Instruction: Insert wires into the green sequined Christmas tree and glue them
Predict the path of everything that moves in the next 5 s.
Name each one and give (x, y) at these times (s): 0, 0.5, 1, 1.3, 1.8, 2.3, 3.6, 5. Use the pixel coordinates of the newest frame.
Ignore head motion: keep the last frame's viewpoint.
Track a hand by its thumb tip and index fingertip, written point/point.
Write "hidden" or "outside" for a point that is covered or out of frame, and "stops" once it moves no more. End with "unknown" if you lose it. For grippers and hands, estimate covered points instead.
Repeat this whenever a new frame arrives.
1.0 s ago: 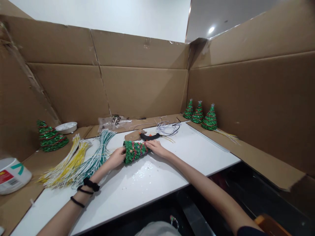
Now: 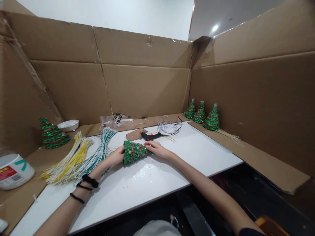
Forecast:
green sequined Christmas tree: (134, 151) (134, 151) (134, 151) (134, 155) (136, 158) (136, 159) (136, 160) (133, 156)
left hand: (133, 154)/(136, 153) (136, 154)/(137, 154) (137, 154)/(137, 154) (133, 156)/(134, 157) stops
right hand: (146, 146)/(143, 146) (145, 148)/(141, 147) (145, 147)/(142, 147) (147, 154)/(144, 153) (147, 166)/(137, 154) (146, 167)/(140, 158) (147, 169)/(140, 158) (147, 166)/(138, 153)

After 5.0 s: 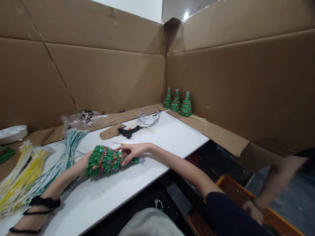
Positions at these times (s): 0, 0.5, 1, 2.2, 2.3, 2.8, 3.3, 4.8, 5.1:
green sequined Christmas tree: (106, 161) (106, 160) (106, 160) (110, 166) (110, 166) (111, 167) (111, 164) hidden (107, 161)
wooden-handled awl: (122, 144) (122, 144) (122, 144) (122, 144) (122, 144) (122, 144) (122, 144) (124, 147) (126, 131)
right hand: (122, 168)/(113, 156) (122, 166)/(118, 155) (123, 166)/(118, 155) (124, 176)/(110, 156) (124, 176)/(110, 156) (124, 177)/(111, 155) (125, 175)/(109, 155) (124, 148)/(128, 147) (128, 132)/(130, 132)

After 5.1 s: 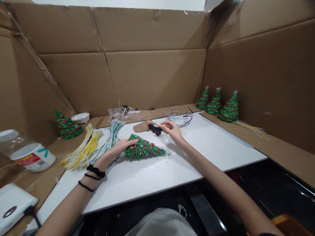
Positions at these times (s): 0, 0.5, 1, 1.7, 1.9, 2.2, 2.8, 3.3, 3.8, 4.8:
green sequined Christmas tree: (141, 148) (142, 147) (137, 140) (137, 141) (137, 142) (137, 142) (138, 141) (138, 140) (137, 139) (138, 143)
wooden-handled awl: (158, 125) (167, 123) (181, 131) (170, 142) (169, 144) (168, 145) (162, 158) (163, 160) (167, 164) (165, 149)
left hand: (138, 141)/(139, 146) (134, 142)/(135, 142) (128, 135)/(131, 135) (130, 137)/(133, 137) (130, 137)/(133, 137) (130, 138)/(133, 138) (131, 136)/(135, 135) (130, 136)/(133, 134) (126, 136)/(127, 137) (132, 137)/(134, 138)
right hand: (161, 126)/(162, 127) (171, 118)/(172, 122) (172, 123)/(171, 132) (161, 136)/(162, 147) (159, 138)/(161, 149) (159, 138)/(161, 150) (155, 148)/(159, 156) (155, 151)/(157, 159) (158, 156)/(158, 163) (158, 141)/(160, 153)

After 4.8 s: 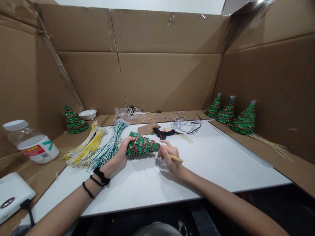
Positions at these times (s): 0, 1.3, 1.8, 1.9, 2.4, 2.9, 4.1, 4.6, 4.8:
green sequined Christmas tree: (141, 146) (145, 148) (145, 149) stops
wooden-handled awl: (170, 157) (176, 145) (176, 146) (176, 146) (177, 145) (177, 145) (176, 148) stops
left hand: (135, 138)/(137, 140) (143, 144)/(145, 146) (142, 148)/(143, 150) (142, 147)/(143, 150) (144, 149)/(144, 149) (143, 149)/(144, 150) (144, 142)/(146, 143) stops
right hand: (162, 146)/(164, 160) (166, 140)/(172, 152) (167, 140)/(172, 152) (167, 140)/(172, 152) (168, 139)/(173, 150) (169, 138)/(173, 150) (167, 141)/(171, 154) stops

